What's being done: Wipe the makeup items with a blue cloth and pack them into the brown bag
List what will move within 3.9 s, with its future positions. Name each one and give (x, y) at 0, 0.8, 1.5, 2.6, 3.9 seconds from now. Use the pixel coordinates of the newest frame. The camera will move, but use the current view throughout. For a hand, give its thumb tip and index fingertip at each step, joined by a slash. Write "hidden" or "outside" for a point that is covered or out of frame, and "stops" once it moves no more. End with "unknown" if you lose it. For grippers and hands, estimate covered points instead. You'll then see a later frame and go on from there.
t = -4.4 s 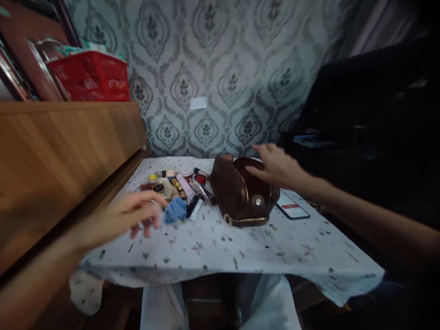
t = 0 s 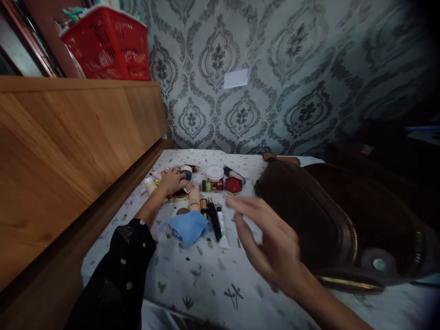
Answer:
blue cloth: (188, 227) (188, 227) (188, 227) (176, 205) (216, 203)
red faceted jar with metallic lid: (233, 185) (233, 185) (233, 185) (233, 185) (248, 191)
round pale pink compact: (215, 172) (211, 176) (223, 196) (231, 204) (231, 198)
brown and gold tube: (177, 193) (165, 190) (154, 186) stops
right hand: (234, 206)/(219, 189) (206, 182)/(214, 170) (219, 201)/(224, 189) (230, 206)/(231, 196) (258, 187)/(252, 189)

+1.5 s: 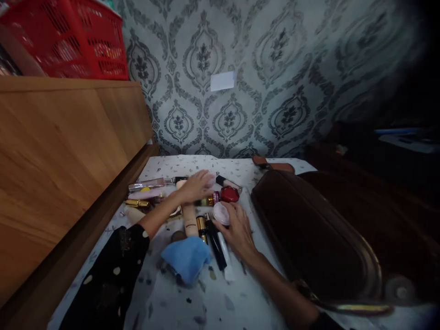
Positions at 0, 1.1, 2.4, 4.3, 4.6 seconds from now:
blue cloth: (187, 258) (169, 228) (214, 221) (222, 242) (218, 241)
red faceted jar with metallic lid: (229, 194) (229, 194) (248, 207) (235, 238) (233, 236)
round pale pink compact: (221, 214) (229, 219) (228, 215) stops
left hand: (209, 192)/(211, 179) (155, 242)/(172, 243) (216, 228)/(222, 225) (232, 245)/(225, 225) (227, 235)/(223, 235)
right hand: (216, 217)/(220, 203) (229, 223)/(229, 211) (259, 202)/(252, 204) (236, 244)/(224, 224) (232, 257)/(229, 223)

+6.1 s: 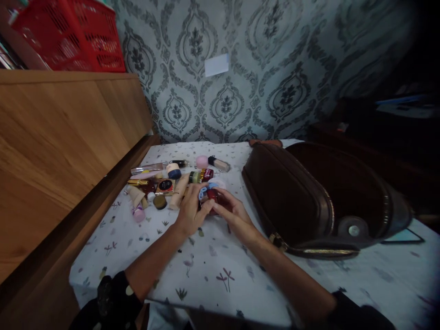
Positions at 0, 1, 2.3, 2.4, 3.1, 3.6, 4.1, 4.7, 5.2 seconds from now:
blue cloth: (203, 193) (211, 207) (207, 221) (210, 222) (196, 224) (199, 227) (206, 220) (212, 226) (217, 224)
red faceted jar with metallic lid: (213, 197) (209, 231) (215, 231) (215, 231) (213, 228) (214, 224) (216, 222) (215, 216) (219, 212)
left hand: (212, 196)/(211, 186) (208, 197)/(207, 208) (205, 219)/(214, 218) (204, 223)/(215, 220) (198, 219)/(205, 215) (200, 221)/(210, 217) (202, 226)/(211, 221) (209, 234)/(217, 229) (214, 236)/(223, 230)
right hand: (211, 202)/(210, 188) (203, 210)/(201, 196) (218, 235)/(212, 212) (218, 232)/(212, 211) (219, 238)/(211, 213) (218, 229)/(212, 210) (218, 231)/(215, 210) (219, 222)/(218, 211) (227, 212)/(224, 214)

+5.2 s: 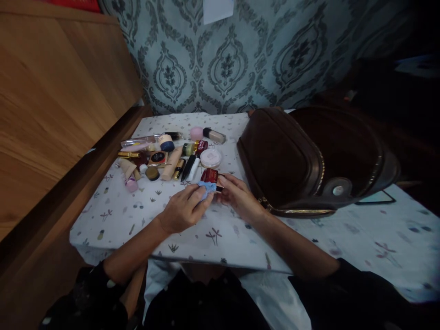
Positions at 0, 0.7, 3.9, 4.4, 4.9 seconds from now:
blue cloth: (207, 189) (196, 184) (296, 142) (284, 145) (267, 152)
red faceted jar with metallic lid: (210, 179) (221, 181) outside hidden hidden
left hand: (204, 200)/(213, 194) (191, 191)/(204, 190) (294, 143)/(316, 128) (281, 146)/(297, 142) (264, 152)/(285, 149)
right hand: (217, 177)/(215, 181) (227, 172)/(211, 183) outside (290, 126)/(290, 125) unknown

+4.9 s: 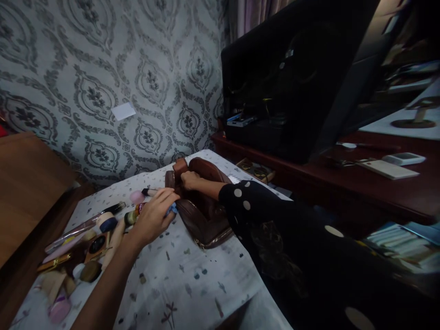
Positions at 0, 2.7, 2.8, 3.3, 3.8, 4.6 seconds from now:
blue cloth: (173, 208) (165, 216) (154, 218) (114, 223) (132, 199) hidden
left hand: (171, 209)/(183, 201) (159, 222)/(167, 200) (148, 226)/(159, 212) (117, 218)/(118, 215) (137, 198)/(132, 196) (149, 198)/(153, 192)

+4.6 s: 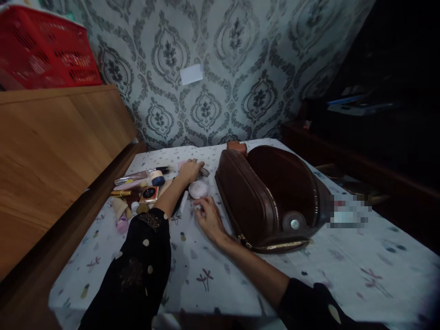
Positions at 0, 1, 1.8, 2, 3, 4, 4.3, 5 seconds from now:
blue cloth: hidden hidden (197, 208) (198, 202) (185, 204) (192, 205) stops
round pale pink compact: (199, 190) (203, 198) (198, 197) (202, 198) (196, 202) (200, 202) stops
left hand: (198, 170)/(202, 166) (206, 184)/(202, 190) (199, 207)/(203, 204) (198, 201)/(201, 197) (184, 199)/(187, 194) (191, 203)/(190, 204) stops
right hand: (197, 210)/(192, 205) (200, 205)/(203, 193) (200, 204)/(201, 189) (200, 205)/(199, 191) (192, 208)/(195, 194) (200, 203)/(197, 192) (199, 200)/(197, 193) (198, 174)/(197, 170)

